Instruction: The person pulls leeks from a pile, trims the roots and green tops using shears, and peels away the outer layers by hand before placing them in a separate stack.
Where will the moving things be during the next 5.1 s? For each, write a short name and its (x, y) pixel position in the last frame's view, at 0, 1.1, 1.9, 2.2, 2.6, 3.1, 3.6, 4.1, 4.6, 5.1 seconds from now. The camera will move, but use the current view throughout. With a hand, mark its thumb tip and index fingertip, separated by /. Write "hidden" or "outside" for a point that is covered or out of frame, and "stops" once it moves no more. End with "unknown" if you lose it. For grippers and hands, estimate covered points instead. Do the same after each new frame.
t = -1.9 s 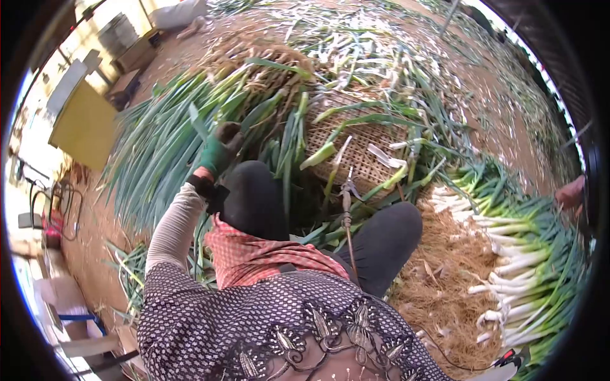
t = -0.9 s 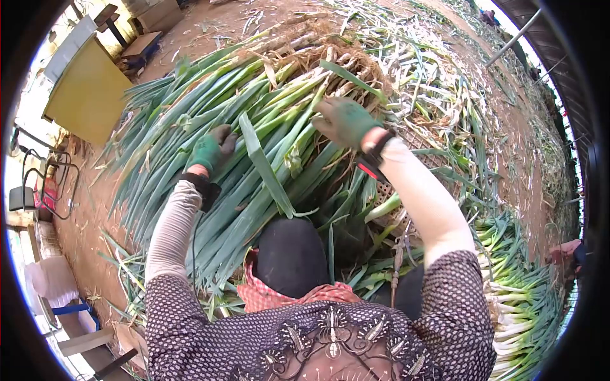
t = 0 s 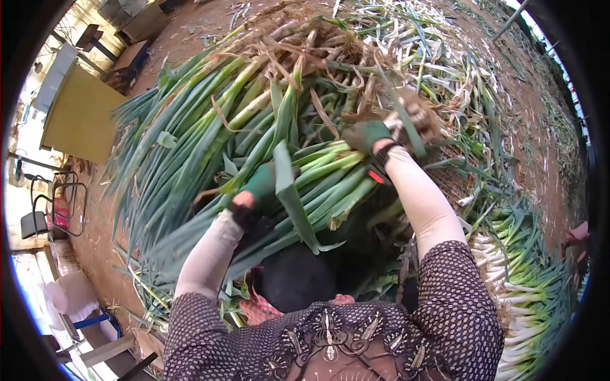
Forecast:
metal trimming tool with hose: (405, 252) (405, 252) (407, 252) (400, 278) (416, 271) (414, 294) (431, 236) (420, 263) (401, 279) (436, 275)
bunch of leeks: (324, 171) (334, 186) (359, 237) (364, 218) (371, 231) (368, 238) (374, 237) (381, 245) (370, 240) (380, 247)
left hand: (297, 173)/(293, 168) (294, 189)/(311, 169) (417, 263)/(403, 238) (397, 234)/(388, 220) (405, 264)/(396, 257) (408, 277)/(398, 265) (408, 275)/(397, 264) (408, 263)/(413, 254) (396, 233)/(381, 212) (416, 272)/(409, 264)
right hand: (347, 139)/(354, 139) (394, 197)/(371, 181) (401, 271)/(423, 256) (395, 295)/(408, 280) (413, 288)/(414, 284) (410, 321)/(410, 315) (429, 246)/(430, 246) (422, 278)/(419, 276) (395, 308)/(415, 290) (431, 297)/(431, 291)

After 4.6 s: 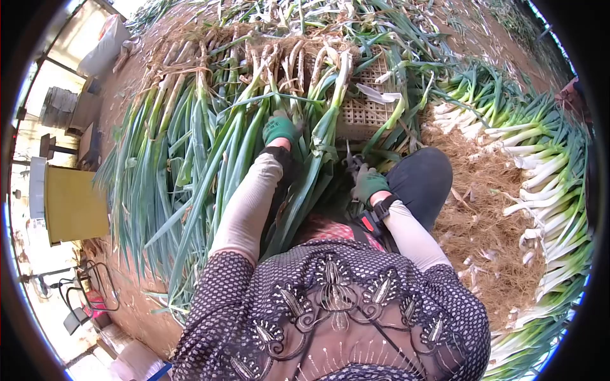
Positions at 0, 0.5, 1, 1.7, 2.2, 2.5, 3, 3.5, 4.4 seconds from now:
metal trimming tool with hose: (352, 164) (372, 136) (360, 135) (358, 141) (335, 138) (329, 105) (323, 85) (377, 116) (363, 145)
bunch of leeks: (295, 143) (301, 141) (290, 141) (291, 142) (300, 138) (295, 134) (294, 131) (315, 144) (315, 146)
left hand: (301, 120)/(279, 112) (335, 138)/(329, 137) (253, 111)/(246, 109) (305, 111)/(290, 111) (321, 138)/(307, 128) (324, 141)/(313, 131) (331, 147)/(323, 138) (306, 123)/(291, 112) (320, 116)/(315, 121)
right hand: (355, 189)/(369, 165) (369, 154)/(372, 151) (354, 151)/(365, 144) (353, 158)/(363, 152) (342, 165)/(342, 161) (329, 121)/(336, 123) (317, 92)/(319, 98) (371, 121)/(373, 124) (359, 167)/(357, 163)

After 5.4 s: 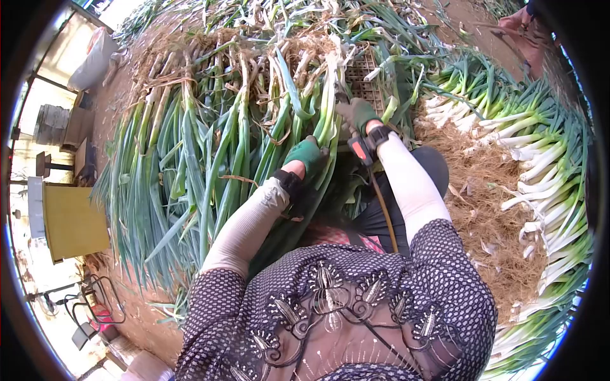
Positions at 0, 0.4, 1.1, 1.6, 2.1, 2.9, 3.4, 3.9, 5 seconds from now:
metal trimming tool with hose: (341, 95) (348, 106) (350, 151) (348, 163) (354, 110) (351, 112) (349, 145) (332, 157) (347, 86)
bunch of leeks: (305, 143) (312, 145) (312, 149) (318, 148) (322, 145) (320, 147) (312, 150) (311, 154) (310, 143)
left hand: (325, 150)/(312, 146) (347, 165)/(338, 162) (305, 139)/(293, 132) (316, 136)/(314, 140) (321, 140)/(319, 148) (331, 151)/(313, 153) (291, 128)/(287, 124) (296, 127)/(293, 129) (287, 146)/(290, 141)
right hand: (335, 108)/(345, 116) (347, 123)/(358, 124) (346, 173)/(352, 173) (348, 187)/(350, 184) (350, 123)/(357, 130) (349, 125)/(359, 124) (345, 161)/(348, 164) (334, 179)/(335, 175) (343, 98)/(355, 99)

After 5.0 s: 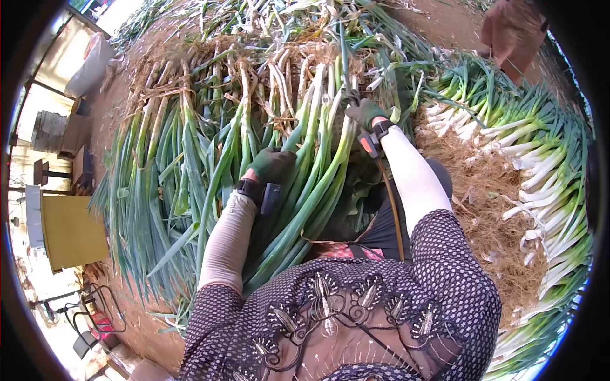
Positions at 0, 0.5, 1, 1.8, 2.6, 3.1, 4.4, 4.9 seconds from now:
metal trimming tool with hose: (350, 97) (359, 132) (361, 120) (363, 116) hidden hidden (374, 155) (374, 155)
bunch of leeks: (313, 157) (320, 143) (313, 141) (326, 138) (315, 141) (305, 179) (248, 172) (277, 170)
left hand: (290, 161)/(292, 155) (315, 142)/(314, 132) (309, 136)/(311, 131) (336, 135)/(325, 131) (293, 135)/(304, 122) (313, 178)/(318, 166) (245, 133)/(250, 128) (284, 138)/(287, 122)
right hand: (345, 110)/(358, 111) (339, 129)/(356, 125) (343, 118)/(342, 120) (347, 118)/(350, 123) (400, 79)/(393, 76) (338, 103)/(335, 93) (325, 151)/(323, 146) (288, 153)/(279, 145)

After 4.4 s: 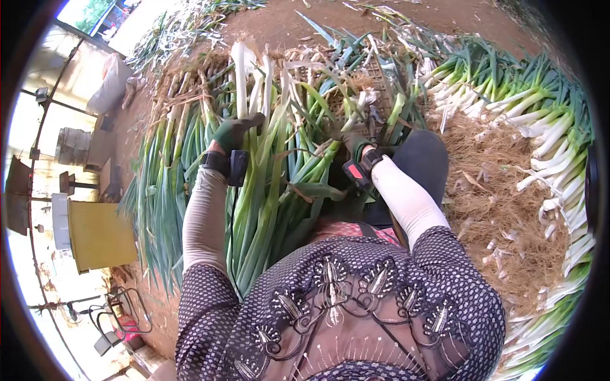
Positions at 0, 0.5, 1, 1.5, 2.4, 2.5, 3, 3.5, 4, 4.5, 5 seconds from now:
bunch of leeks: (262, 157) (285, 150) (284, 154) (262, 157) (252, 166) (256, 171) (250, 174) (229, 198) (235, 125) (237, 137) (239, 162)
handful of leek skins and long leaves: hidden hidden hidden hidden (297, 90) (301, 95) (320, 121) (423, 74) (325, 59) (338, 56) hidden
left hand: (257, 122)/(261, 119) (287, 121)/(291, 109) (249, 138)/(259, 139) (180, 172)/(175, 157) (269, 148)/(274, 143) (271, 161)/(277, 159) (266, 165)/(273, 155) (239, 192)/(245, 179) (255, 110)/(264, 104) (253, 115)/(262, 109) (246, 153)/(265, 135)
right hand: (334, 137)/(333, 134) (293, 134)/(285, 129) (297, 109)/(288, 113) (264, 129)/(259, 128) (312, 98)/(306, 101) (355, 44)/(337, 45) (282, 98)/(291, 90) outside/(427, 0) (343, 2)/(313, 7) (322, 29)/(334, 27) (289, 49)/(274, 48)

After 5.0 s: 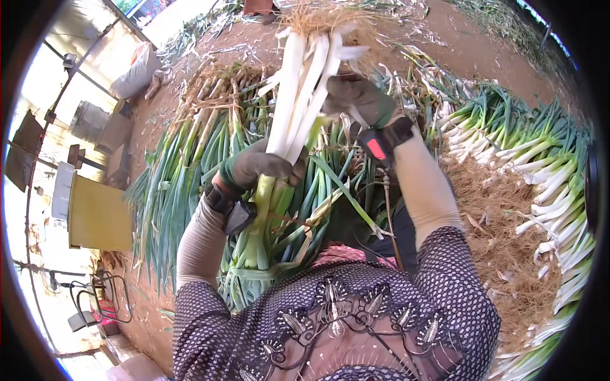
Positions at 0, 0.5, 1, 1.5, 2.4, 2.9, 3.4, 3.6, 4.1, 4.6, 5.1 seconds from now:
bunch of leeks: (274, 176) (304, 189) (306, 192) (235, 167) (113, 252) (119, 232) (127, 211) (131, 202) (152, 174) (143, 190) (161, 181)
outer leek leaf with white sheath: (329, 110) (392, 144) (418, 122) hidden hidden hidden hidden hidden hidden hidden hidden
clump of pale leek peelings: hidden hidden hidden (307, 209) (258, 292) (251, 241) (246, 143) (247, 90) (182, 166) (185, 197) (252, 128)
left hand: (284, 170)/(302, 156) (323, 186)/(305, 169) (328, 188)/(313, 170) (249, 128)/(251, 117) unknown
right hand: (337, 81)/(321, 77) (356, 106)/(358, 79) (422, 77)/(425, 73) (265, 227)/(252, 205) (258, 289)/(254, 282) unknown

